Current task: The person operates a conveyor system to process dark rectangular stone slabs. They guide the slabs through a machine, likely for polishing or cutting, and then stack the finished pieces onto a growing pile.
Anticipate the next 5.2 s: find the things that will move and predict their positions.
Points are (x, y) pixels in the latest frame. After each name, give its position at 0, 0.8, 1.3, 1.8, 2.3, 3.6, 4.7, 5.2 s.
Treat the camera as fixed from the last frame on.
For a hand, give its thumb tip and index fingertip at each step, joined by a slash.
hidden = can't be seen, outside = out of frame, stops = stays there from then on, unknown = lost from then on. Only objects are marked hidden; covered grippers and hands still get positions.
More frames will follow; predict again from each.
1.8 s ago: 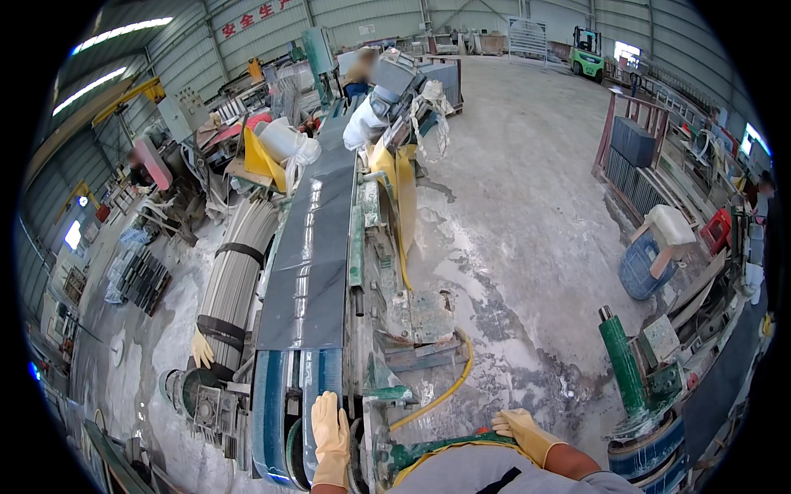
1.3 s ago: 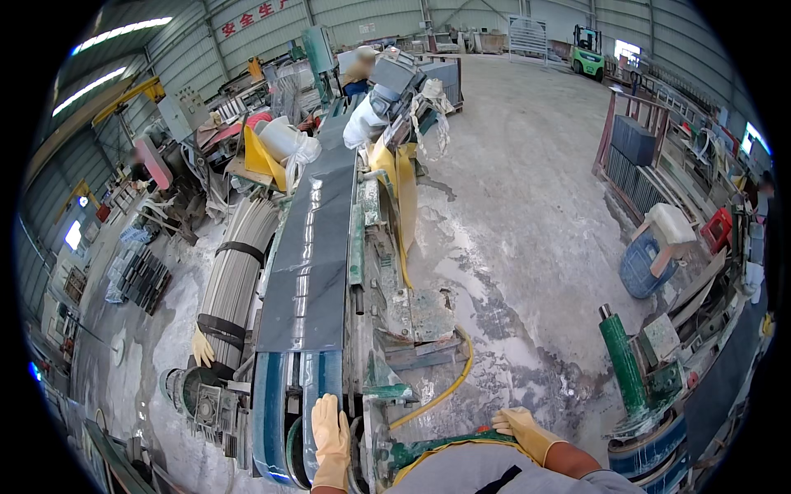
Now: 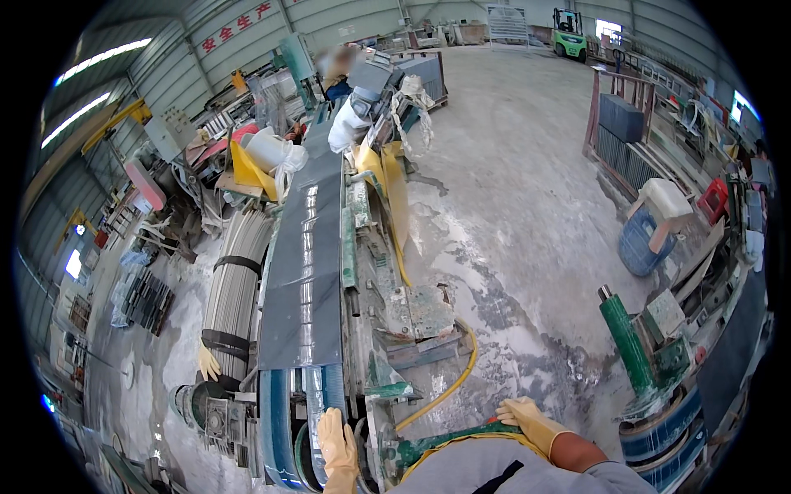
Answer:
dark rectangular stone slab: (302, 324) (302, 324) (302, 324) (302, 324) (271, 334) (657, 457) (732, 413) (735, 397)
left hand: (347, 427)/(338, 411) (347, 435)/(338, 420) (298, 405)/(303, 401) (288, 386)/(298, 382) (284, 376)/(293, 384) (510, 453)/(532, 411) (689, 399)/(687, 397) (692, 394)/(691, 392)
right hand: (506, 400)/(501, 405) (505, 402)/(501, 405) (504, 401)/(501, 405) (515, 403)/(511, 407) (515, 408)/(512, 411) (617, 417)/(591, 404) (670, 460)/(666, 456) (658, 457)/(658, 454)

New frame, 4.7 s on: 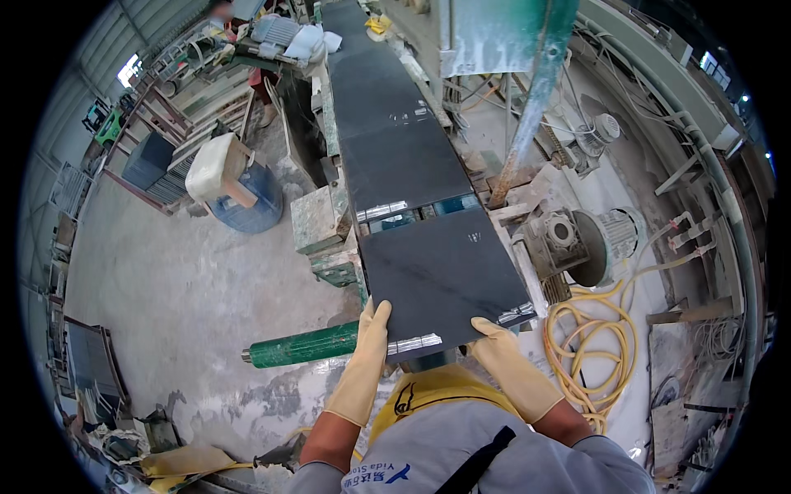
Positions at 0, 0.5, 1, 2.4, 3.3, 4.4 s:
dark rectangular stone slab: (442, 279) (427, 251) (420, 255) (387, 364) stops
left hand: (390, 302)/(391, 288) (388, 284)/(389, 272) (333, 296)/(332, 292) outside outside outside
right hand: (478, 316)/(470, 315) (468, 316)/(466, 307) (469, 300)/(472, 332) (388, 448)/(388, 451) (344, 481)/(349, 487) (351, 469)/(356, 471)

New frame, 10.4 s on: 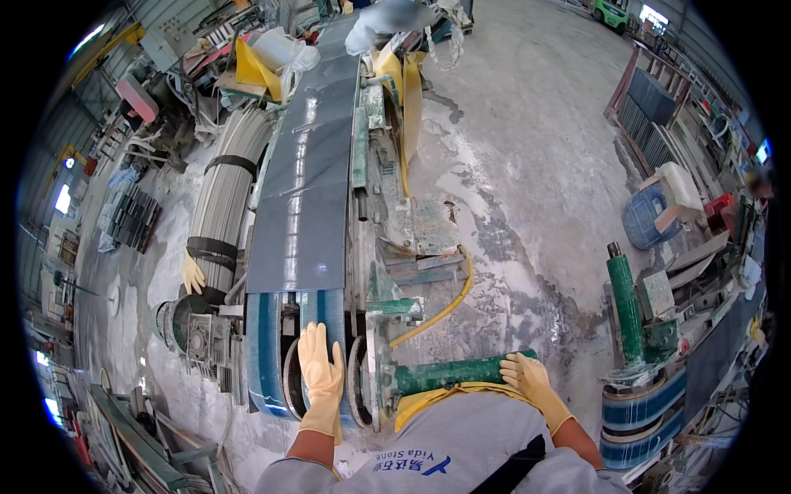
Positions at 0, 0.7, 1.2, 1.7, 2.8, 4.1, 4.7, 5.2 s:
dark rectangular stone slab: (298, 253) (298, 253) (298, 253) (298, 253) (298, 262) (593, 369) (674, 445) (694, 411)
left hand: (334, 347)/(321, 327) (335, 353)/(321, 334) (335, 358)/(321, 340) (334, 362)/(321, 344) (279, 310)/(293, 307) (541, 387)/(548, 365) (660, 401)/(658, 395) (677, 381)/(678, 379)
right hand: (519, 354)/(509, 356) (518, 354)/(508, 356) (519, 355)/(509, 358) (517, 353)/(507, 357) (526, 372)/(519, 372) (612, 402)/(591, 379) (648, 462)/(642, 452) (656, 435)/(654, 428)

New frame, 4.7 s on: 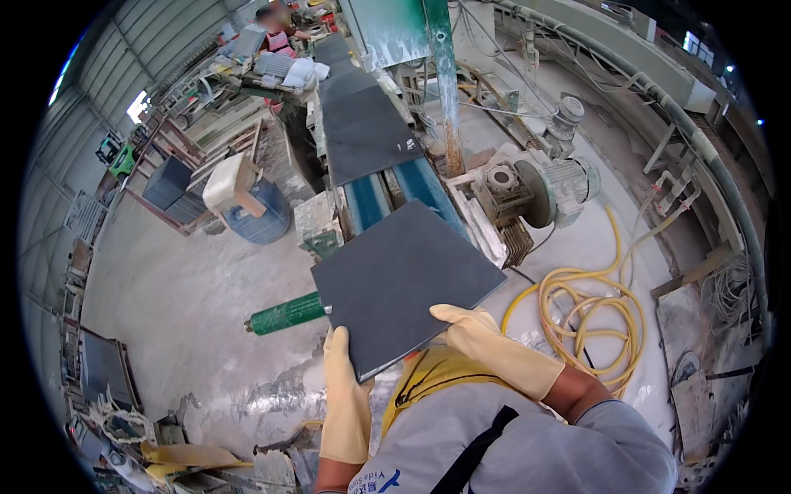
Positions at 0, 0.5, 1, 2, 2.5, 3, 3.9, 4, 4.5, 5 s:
dark rectangular stone slab: (402, 283) (386, 208) (381, 194) (345, 208) stops
left hand: (342, 329)/(346, 316) (354, 244)/(358, 233) (349, 232)/(350, 224) (418, 230)/(415, 217) (346, 327)/(337, 313) outside outside outside outside outside
right hand: (437, 307)/(430, 307) (429, 245)/(423, 248) (415, 251)/(415, 245) (421, 266)/(414, 277) (424, 312)/(419, 319) (368, 382)/(372, 386) (304, 459)/(312, 455) (304, 460)/(313, 458) (311, 463)/(320, 462) (312, 463)/(319, 464)

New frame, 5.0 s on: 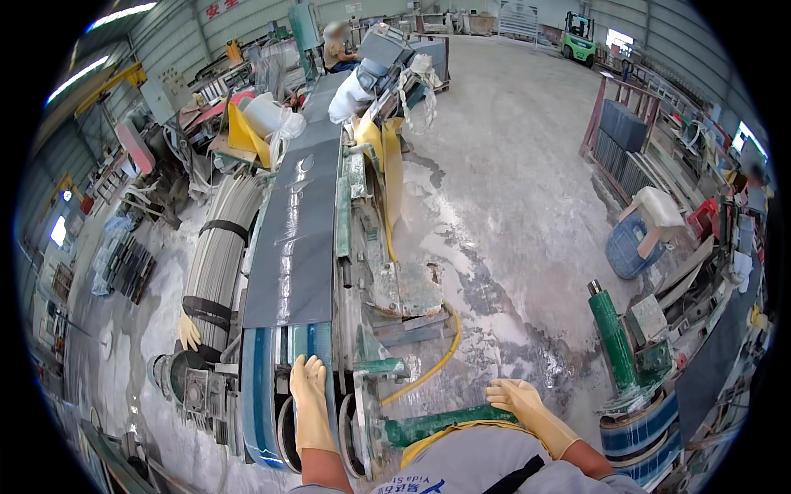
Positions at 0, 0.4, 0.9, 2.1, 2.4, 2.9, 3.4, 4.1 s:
left hand: (298, 360)/(303, 356) (297, 362)/(302, 359) (297, 366)/(301, 362) (296, 377)/(300, 374) (297, 368)/(309, 362) (348, 332)/(338, 324) (305, 352)/(293, 340) (284, 343)/(292, 341)
right hand: (503, 381)/(493, 383) (501, 381)/(491, 382) (499, 381)/(490, 383) (493, 381)/(484, 384) (481, 377)/(471, 381) (478, 378)/(478, 386) (488, 387)/(485, 391) (501, 401)/(493, 401)

